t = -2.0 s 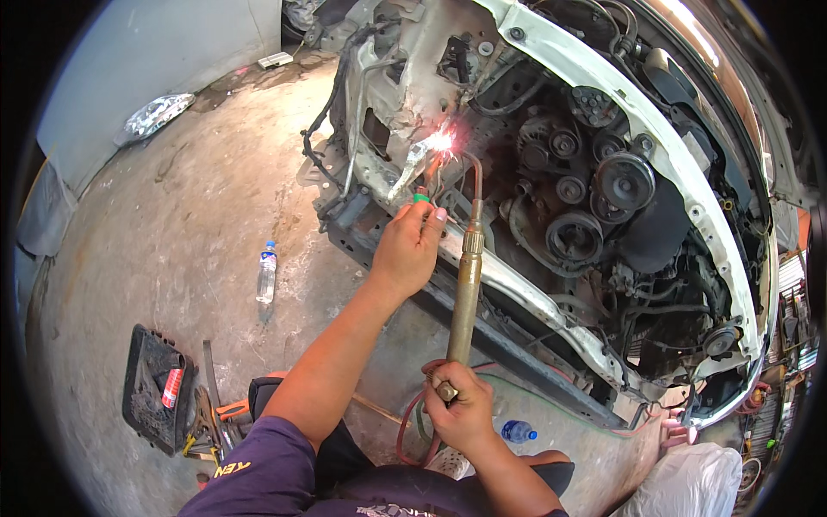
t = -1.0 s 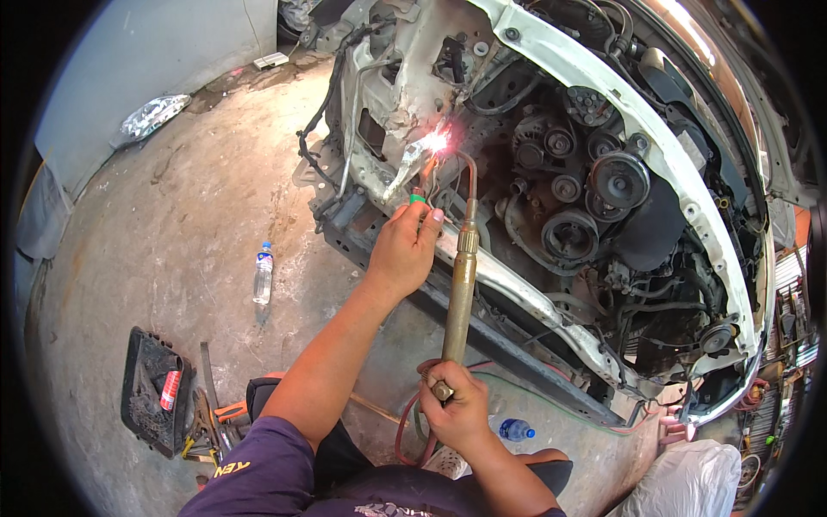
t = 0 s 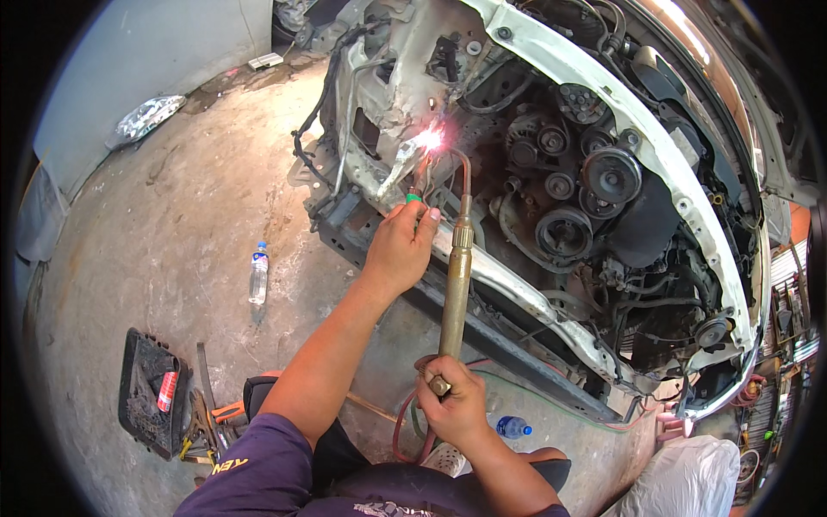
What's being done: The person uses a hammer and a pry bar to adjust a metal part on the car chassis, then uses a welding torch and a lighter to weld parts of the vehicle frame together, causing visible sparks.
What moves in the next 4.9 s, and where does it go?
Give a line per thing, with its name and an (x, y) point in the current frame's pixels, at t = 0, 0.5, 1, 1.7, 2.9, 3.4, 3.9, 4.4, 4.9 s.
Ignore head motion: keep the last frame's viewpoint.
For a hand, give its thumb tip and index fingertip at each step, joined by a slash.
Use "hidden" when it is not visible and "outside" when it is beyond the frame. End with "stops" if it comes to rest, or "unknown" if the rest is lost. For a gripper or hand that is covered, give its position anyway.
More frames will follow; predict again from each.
left hand: (433, 211)/(420, 220) (433, 212)/(420, 219) (431, 209)/(416, 222) (430, 207)/(419, 217) (428, 205)/(417, 218) (428, 204)/(418, 217) (424, 202)/(419, 217) stops

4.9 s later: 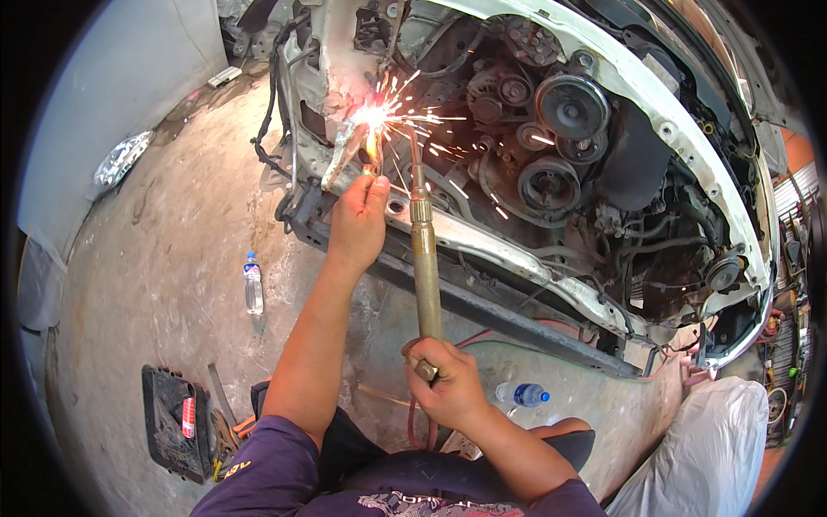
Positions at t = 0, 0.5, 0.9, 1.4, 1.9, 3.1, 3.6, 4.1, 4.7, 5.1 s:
brass gas welding torch: (425, 261) (423, 260) (471, 282) (444, 275) (438, 258) (435, 246) stops
green lighter: (368, 173) (367, 175) (349, 247) (253, 280) (236, 188) (347, 56) stops
thin bent filler wire: hidden hidden (376, 229) (297, 263) (308, 172) hidden hidden hidden hidden hidden
left hand: (380, 178)/(378, 198) (377, 179)/(382, 198) (374, 246)/(364, 260) (286, 295)/(280, 296) (283, 218)/(269, 198) (365, 99)/(327, 92) (371, 102)/(333, 96) stops
right hand: (411, 367)/(414, 360) (409, 366)/(411, 361) (426, 385)/(435, 383) (414, 385)/(421, 377) (424, 376)/(428, 360) (425, 348)/(425, 334) stops

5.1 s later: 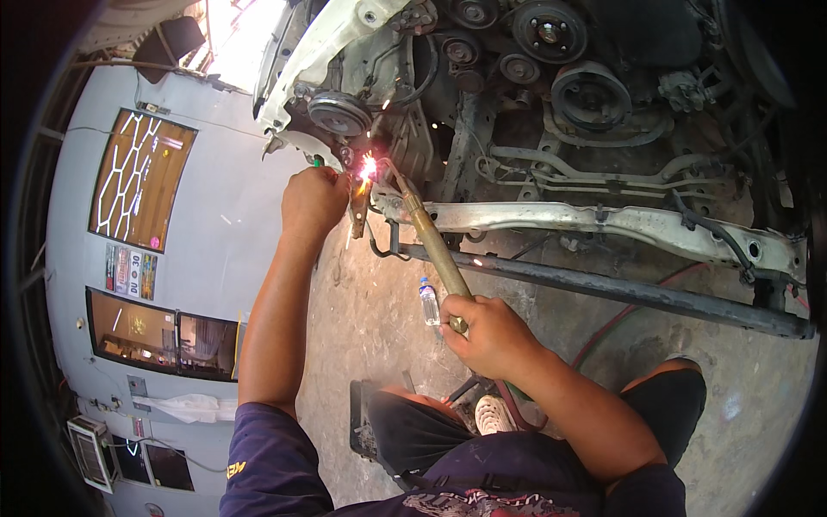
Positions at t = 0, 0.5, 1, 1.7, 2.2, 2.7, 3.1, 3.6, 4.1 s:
green lighter: (318, 163) (318, 164) (318, 165) (319, 164) (319, 164) (320, 161) (321, 161) (314, 156) (316, 183)
left hand: (344, 177)/(333, 186) (347, 177)/(333, 187) (346, 178)/(332, 192) (344, 178)/(332, 194) (348, 180)/(333, 188) (348, 177)/(332, 189) (348, 175)/(335, 189) (342, 178)/(333, 176) (344, 200)/(334, 203)

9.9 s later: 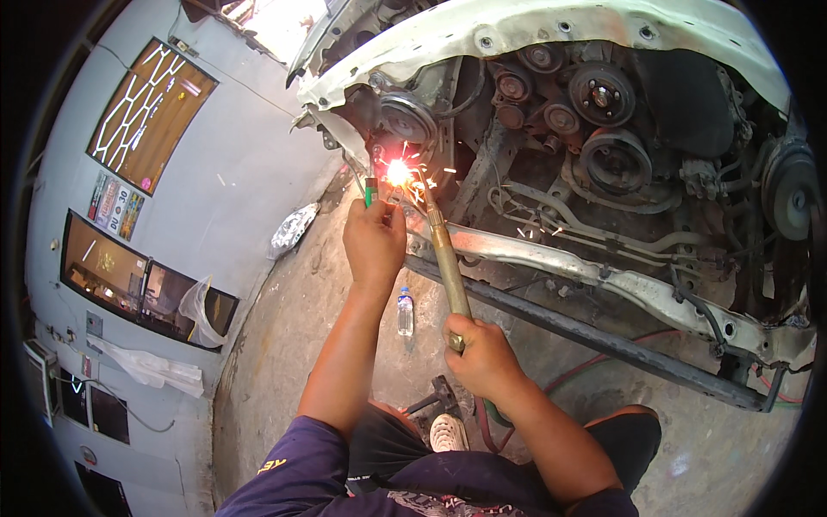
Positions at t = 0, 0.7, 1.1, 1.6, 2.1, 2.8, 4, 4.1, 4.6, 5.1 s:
brass gas welding torch: (447, 261) (447, 261) (447, 261) (448, 261) (447, 261) (448, 261) (446, 260) (446, 262) (447, 262) (490, 255)
green lighter: (370, 194) (374, 193) (376, 190) (378, 190) (381, 191) (379, 188) (371, 177) (372, 172) (367, 165) (328, 178)
thin bent filler wire: (390, 193) hidden hidden hidden hidden hidden hidden hidden hidden (363, 204)
left hand: (396, 211)/(391, 214) (399, 211)/(395, 213) (398, 207)/(393, 208) (402, 208)/(396, 210) (406, 208)/(399, 211) (402, 207)/(398, 210) (396, 197)/(392, 202) (395, 193)/(387, 195) (378, 193)/(371, 195) (352, 205)/(351, 198)
right hand: (450, 348)/(450, 335) (451, 348)/(452, 337) (450, 349)/(450, 336) (450, 348)/(453, 337) (452, 347)/(453, 337) (450, 349)/(451, 335) (449, 350)/(449, 334) (448, 350)/(447, 334) (449, 350)/(445, 334) (479, 349)/(483, 337)

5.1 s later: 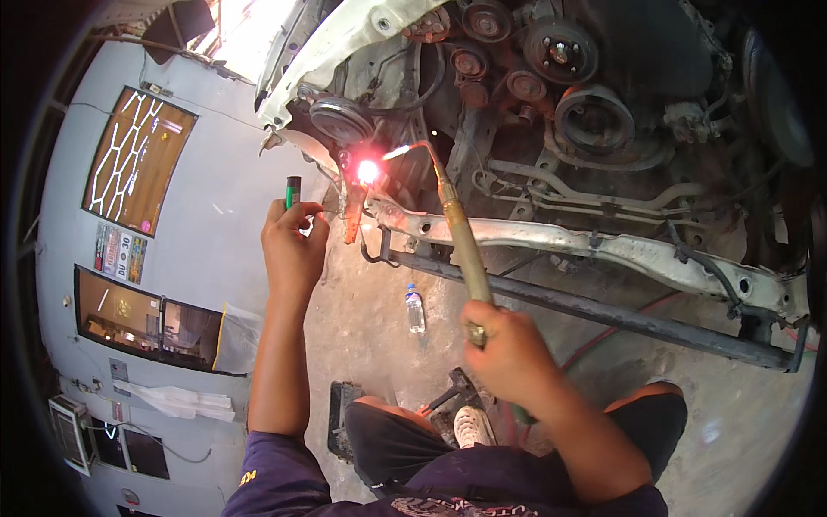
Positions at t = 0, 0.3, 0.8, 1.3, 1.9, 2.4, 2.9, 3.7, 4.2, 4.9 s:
brass gas welding torch: (465, 243) (470, 242) (444, 248) (440, 254) stops
green lighter: (292, 195) (278, 185) (301, 152) (331, 160) (297, 148) (295, 146) (295, 147) (297, 149) (300, 151) (305, 151)
thin bent filler wire: (331, 213) (324, 193) (347, 165) (352, 166) (340, 171) stops
left hand: (321, 217)/(318, 210) (313, 198)/(308, 192) (334, 170)/(332, 163) (335, 182)/(346, 172) (328, 176)/(319, 176) (327, 179)/(317, 177) (327, 177)/(317, 178) (329, 179)/(318, 178) stops
right hand: (469, 342)/(471, 330) (483, 345)/(484, 331) (463, 338)/(464, 325) (458, 341)/(458, 329) (453, 342)/(453, 330) stops

